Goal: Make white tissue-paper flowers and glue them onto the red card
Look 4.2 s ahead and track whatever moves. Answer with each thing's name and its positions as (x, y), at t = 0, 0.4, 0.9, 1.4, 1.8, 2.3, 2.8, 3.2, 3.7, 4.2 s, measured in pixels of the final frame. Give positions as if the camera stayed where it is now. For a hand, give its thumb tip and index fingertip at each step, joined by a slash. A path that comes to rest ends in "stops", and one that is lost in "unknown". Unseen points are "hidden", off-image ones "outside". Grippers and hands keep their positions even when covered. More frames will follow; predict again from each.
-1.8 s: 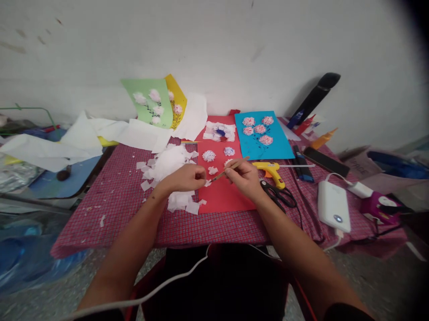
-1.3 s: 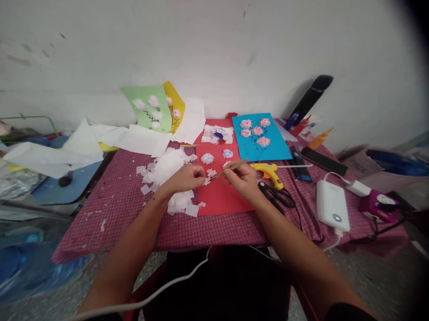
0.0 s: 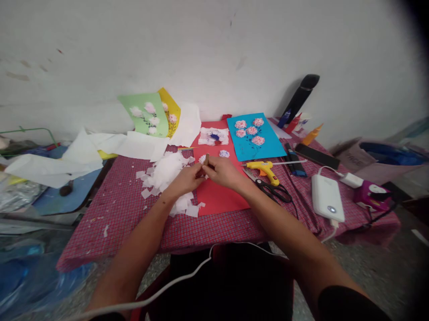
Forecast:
thin wooden stick: (207, 162) (207, 163) (206, 165) (218, 159) (213, 166) (212, 171) (227, 155) (222, 157) (221, 159) (220, 154)
small white tissue piece: hidden hidden hidden hidden hidden hidden (197, 175) (200, 172) (201, 175) (208, 161)
left hand: (203, 178)/(204, 174) (206, 177)/(206, 173) (201, 176)/(204, 173) (193, 169)/(194, 168) (188, 181)/(190, 182) (189, 182)/(188, 182) (193, 173)/(192, 175) (199, 172)/(197, 171) (199, 174)/(199, 171) (209, 169)/(213, 162)
right hand: (205, 167)/(206, 172) (206, 168)/(207, 172) (206, 168)/(207, 172) (215, 160)/(217, 166) (209, 168)/(212, 174) (211, 171)/(211, 177) (221, 155)/(222, 161) (218, 158)/(218, 164) (217, 158)/(217, 164) (215, 155)/(217, 160)

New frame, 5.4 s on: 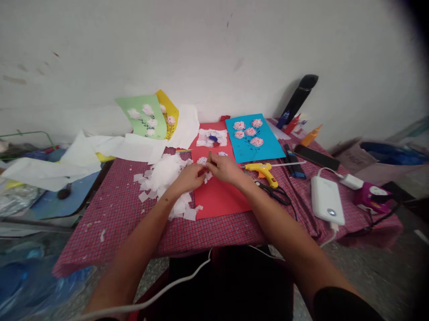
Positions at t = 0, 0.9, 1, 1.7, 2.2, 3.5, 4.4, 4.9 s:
thin wooden stick: (209, 159) (214, 160) (215, 160) (211, 164) (220, 159) (222, 159) (212, 161) (226, 158)
left hand: (203, 175)/(205, 176) (198, 178)/(205, 180) (197, 178)/(204, 180) (197, 178)/(206, 173) (199, 177)/(207, 177) (200, 203)/(198, 209) (202, 173)/(203, 167) (197, 170)/(195, 170)
right hand: (207, 164)/(209, 168) (212, 160)/(213, 165) (212, 160)/(213, 165) (209, 165)/(212, 171) (217, 159)/(220, 164) (217, 160)/(219, 163) (200, 173)/(203, 170) (220, 149)/(216, 164)

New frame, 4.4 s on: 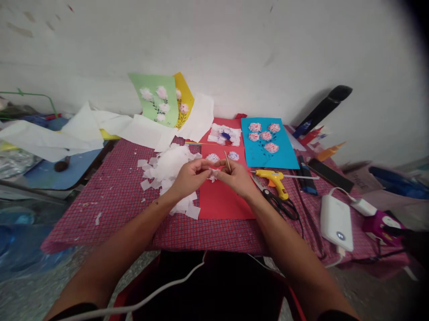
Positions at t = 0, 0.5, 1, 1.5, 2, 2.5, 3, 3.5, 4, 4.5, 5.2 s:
thin wooden stick: (227, 160) (244, 160) (237, 164) (236, 165) (218, 151) (203, 154) (202, 154) (202, 154) (209, 156) (224, 151) (228, 150)
small white tissue piece: (212, 171) (207, 166) (207, 166) (211, 169) (208, 161) hidden hidden hidden (212, 178) stops
left hand: (214, 172)/(215, 165) (209, 168)/(207, 167) (209, 168)/(207, 165) (211, 170)/(208, 167) (207, 167)/(206, 168) (206, 172)/(207, 175) (203, 175)/(206, 178) (198, 175)/(204, 177) (199, 174)/(207, 176) (203, 171)/(208, 169) (204, 177)/(213, 177)
right hand: (213, 172)/(215, 168) (240, 150)/(231, 164) (229, 157)/(224, 166) (228, 158)/(224, 167) (208, 154)/(212, 161) (201, 158)/(206, 163) (200, 161)/(205, 166) (202, 162)/(206, 167) (206, 159)/(212, 165) (214, 149)/(220, 158) (218, 148)/(223, 156)

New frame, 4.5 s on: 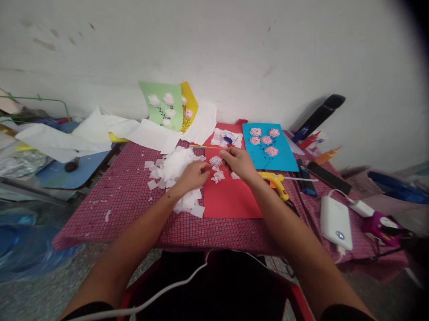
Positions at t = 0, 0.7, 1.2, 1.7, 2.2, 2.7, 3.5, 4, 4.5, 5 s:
thin wooden stick: (227, 152) (231, 151) (209, 156) (206, 154) (209, 154) (220, 150) (246, 163) (248, 169) (244, 165) (243, 167)
left hand: (207, 172)/(212, 170) (208, 177)/(217, 178) (207, 179)/(218, 176) (208, 179)/(218, 176) (203, 174)/(210, 176) (204, 176)/(212, 175) (220, 200)/(238, 197) (245, 228)/(269, 229) (206, 174)/(210, 178) (207, 175)/(215, 178)
right hand: (218, 150)/(224, 159) (222, 150)/(226, 158) (205, 158)/(210, 163) (206, 162)/(211, 167) (207, 162)/(214, 167) (215, 155)/(220, 161) (242, 162)/(237, 159) (239, 165)/(236, 163) (236, 165)/(233, 163) (235, 167)/(232, 164)

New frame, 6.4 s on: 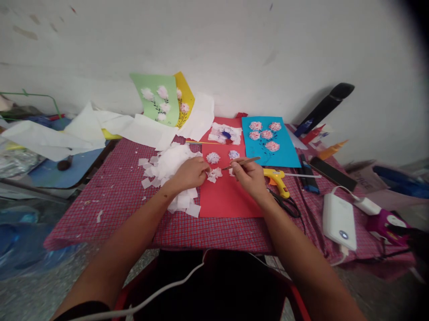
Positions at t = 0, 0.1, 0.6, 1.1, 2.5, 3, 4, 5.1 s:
thin wooden stick: (240, 163) (239, 164) (237, 167) (231, 169) (228, 171) (230, 172) (235, 167) (235, 167)
small white tissue piece: (212, 177) (212, 177) (212, 177) (212, 177) (211, 176) (206, 185) stops
left hand: (203, 172)/(209, 174) (203, 173)/(208, 173) (207, 171)/(206, 173) (203, 177)/(203, 179) (207, 174)/(206, 176) (196, 175)/(196, 178) (205, 179)/(211, 179) (207, 178)/(215, 176)
right hand: (233, 163)/(229, 166) (231, 165)/(228, 171) (228, 168)/(228, 174) (224, 171)/(225, 180) (223, 174)/(220, 180) (222, 173)/(217, 176) (227, 169)/(227, 176) (228, 168)/(231, 177)

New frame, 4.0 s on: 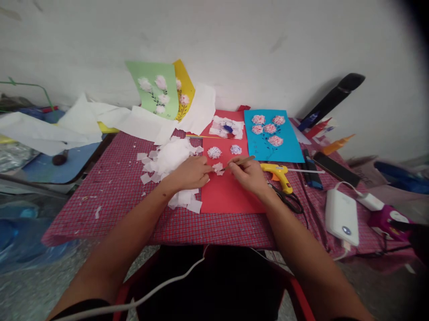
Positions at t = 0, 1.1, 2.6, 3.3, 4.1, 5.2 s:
partly made white tissue flower: (219, 169) (220, 167) (220, 167) (220, 167) (222, 166) (221, 159)
left hand: (207, 174)/(212, 174) (208, 173)/(216, 172) (208, 173)/(217, 171) (208, 174)/(218, 172) (206, 169)/(210, 171) (218, 170)/(220, 165)

